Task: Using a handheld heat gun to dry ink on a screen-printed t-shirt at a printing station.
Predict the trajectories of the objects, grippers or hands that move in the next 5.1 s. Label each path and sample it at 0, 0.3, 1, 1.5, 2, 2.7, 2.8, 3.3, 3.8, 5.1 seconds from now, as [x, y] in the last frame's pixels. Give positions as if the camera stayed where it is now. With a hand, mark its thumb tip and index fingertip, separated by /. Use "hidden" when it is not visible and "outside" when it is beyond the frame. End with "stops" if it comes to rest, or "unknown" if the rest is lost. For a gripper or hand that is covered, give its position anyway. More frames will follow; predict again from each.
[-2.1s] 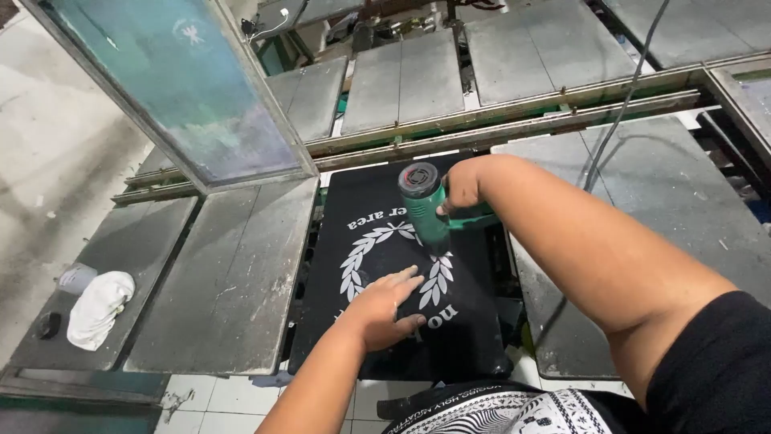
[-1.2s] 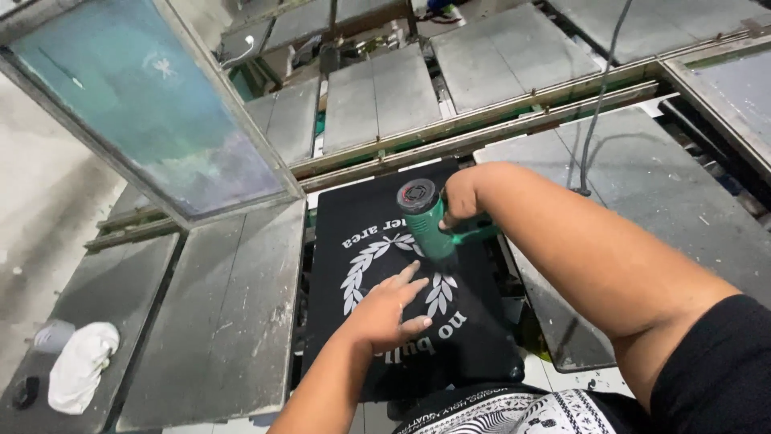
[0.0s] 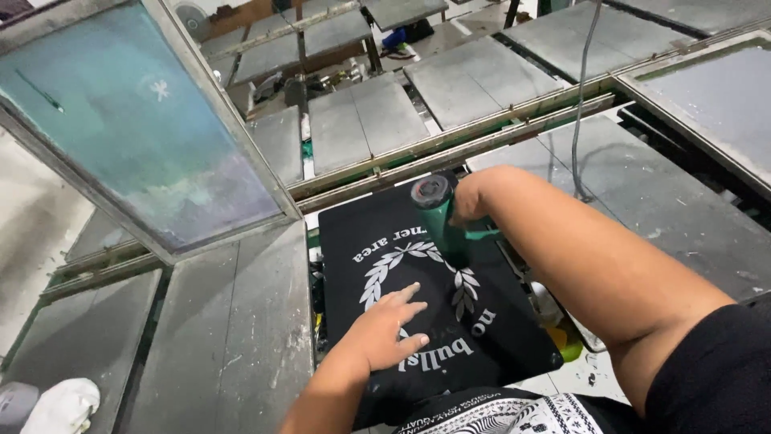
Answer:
green heat gun: [440, 215] [433, 208] [441, 212] [435, 224] [451, 238] [453, 241] [452, 231] [461, 243] [460, 240] [471, 239]
left hand: [423, 340]/[425, 305] [421, 335]/[424, 302] [411, 335]/[417, 306] [395, 341]/[404, 318] [377, 352]/[388, 324] [387, 346]/[395, 319] [392, 343]/[397, 318] [428, 345]/[426, 318] [430, 341]/[429, 315] [423, 329]/[423, 303]
right hand: [448, 225]/[469, 212] [440, 219]/[464, 206] [449, 222]/[461, 196] [444, 234]/[470, 225] [457, 252]/[473, 239] [463, 253]/[477, 225] [461, 245]/[479, 216] [479, 254]/[479, 228] [477, 251]/[477, 226] [490, 248]/[491, 215]

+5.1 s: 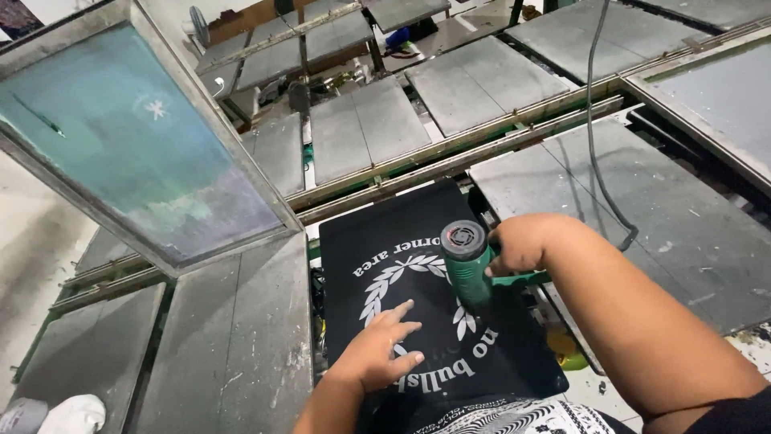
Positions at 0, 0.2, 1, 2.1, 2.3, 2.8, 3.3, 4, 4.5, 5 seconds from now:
green heat gun: [467, 263] [463, 246] [482, 209] [447, 287] [448, 280] [479, 239] [475, 259] [482, 281] [479, 288] [461, 306]
left hand: [419, 357]/[419, 327] [420, 360]/[421, 331] [418, 361]/[422, 337] [414, 291]/[443, 300] [417, 293]/[443, 301] [352, 369]/[367, 361] [344, 377]/[359, 368] [331, 376]/[344, 366] [310, 386]/[327, 376] [294, 396]/[313, 385]
right hand: [487, 274]/[489, 236] [482, 262]/[487, 237] [500, 244]/[499, 216] [462, 302]/[474, 296] [465, 302]/[474, 286] [483, 267]/[489, 246] [486, 293]/[490, 266] [487, 316]/[494, 288] [479, 322]/[496, 304] [485, 346]/[486, 310]

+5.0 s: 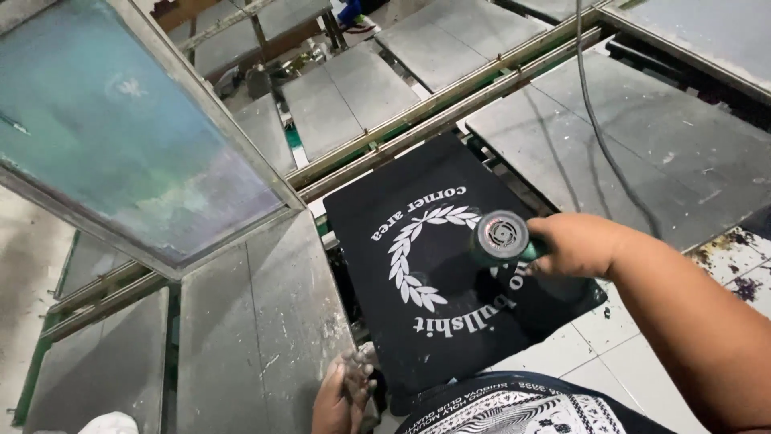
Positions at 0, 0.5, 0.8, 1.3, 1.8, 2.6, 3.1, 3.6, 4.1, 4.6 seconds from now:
green heat gun: [498, 241] [516, 222] [517, 213] [518, 205] [523, 217] [519, 212] [518, 239] [476, 304] [463, 325] [446, 327]
left hand: [339, 366]/[355, 353] [352, 365]/[361, 350] [372, 375]/[376, 361] [397, 384]/[399, 370] [373, 399]/[379, 382] [318, 393]/[336, 373] [347, 365]/[364, 352] [438, 291]/[481, 288] [425, 315]/[474, 305] [407, 313]/[455, 308]
right hand: [530, 273]/[522, 241] [545, 237]/[535, 216] [546, 225]/[536, 204] [554, 210]/[542, 198] [555, 227]/[545, 210] [540, 232]/[546, 209] [526, 267]/[533, 248] [516, 319]/[495, 299] [509, 337]/[478, 306] [484, 346]/[463, 308]

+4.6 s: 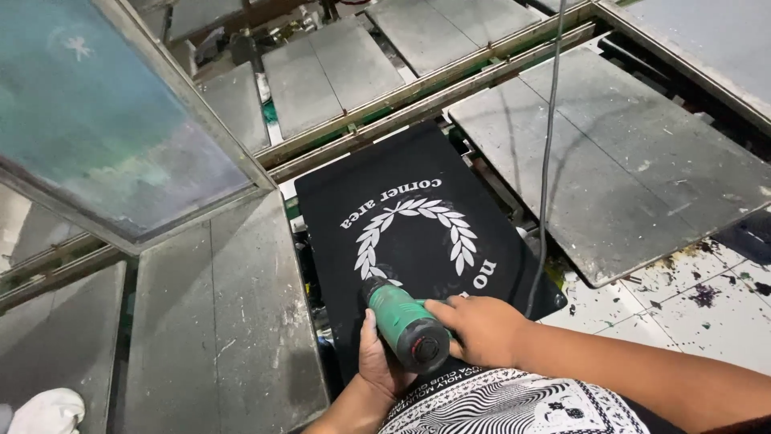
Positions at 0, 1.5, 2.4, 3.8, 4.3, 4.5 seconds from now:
green heat gun: [406, 324] [407, 308] [328, 249] [386, 178] [411, 158] [420, 148]
left hand: [367, 307]/[418, 304] [366, 294]/[411, 301] [336, 282]/[312, 210] [385, 159]/[357, 160] [417, 147]/[384, 126] [422, 150]/[398, 120]
right hand: [441, 346]/[425, 306] [442, 336]/[428, 312] [358, 264]/[361, 247] [583, 279]/[609, 273] [596, 274]/[610, 271] [563, 252]/[551, 228]

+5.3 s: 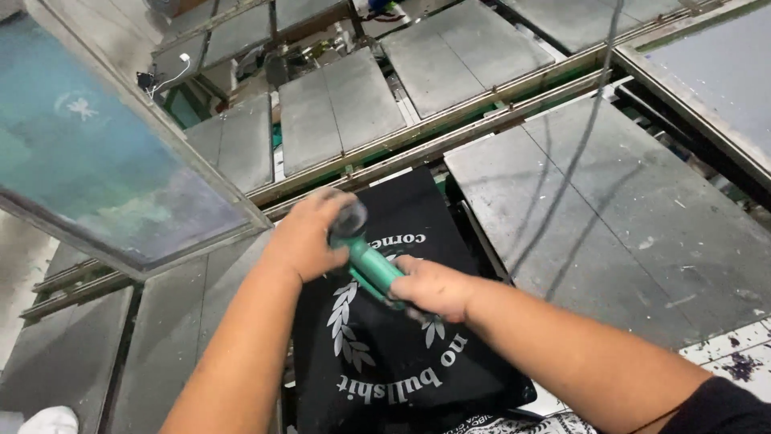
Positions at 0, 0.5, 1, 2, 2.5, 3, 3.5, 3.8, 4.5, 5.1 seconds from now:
green heat gun: [355, 240] [311, 248] [274, 266] [309, 269] [349, 280] [347, 288] [341, 293] [289, 289] [299, 281] [314, 281]
left hand: [347, 252]/[355, 197] [345, 280]/[335, 278] [282, 301]/[286, 307] [302, 324]/[309, 316] [333, 346]/[340, 332] [334, 360]/[351, 338] [340, 363]/[343, 344] [310, 341]/[315, 332] [311, 321]/[318, 321] [324, 322]/[329, 322]
right hand: [388, 295]/[386, 277] [331, 361]/[342, 302] [378, 391]/[389, 398] [442, 360]/[437, 320] [440, 350]/[440, 315] [444, 346]/[441, 309] [442, 354]/[443, 315] [459, 363]/[452, 335] [457, 374]/[451, 329] [506, 296]/[454, 288]

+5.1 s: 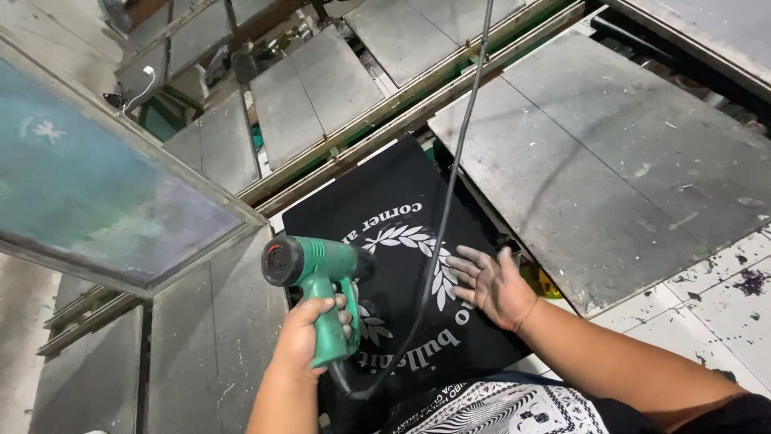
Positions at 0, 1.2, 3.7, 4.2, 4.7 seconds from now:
green heat gun: [316, 264] [326, 294] [378, 266] [403, 275] [389, 290]
left hand: [332, 302]/[338, 301] [331, 357]/[338, 335] [389, 315]/[387, 304] [426, 305]/[415, 295] [413, 306]/[425, 314]
right hand: [508, 245]/[456, 248] [456, 303]/[452, 275] [554, 327]/[547, 320] [425, 352]/[426, 316] [436, 356]/[426, 317]

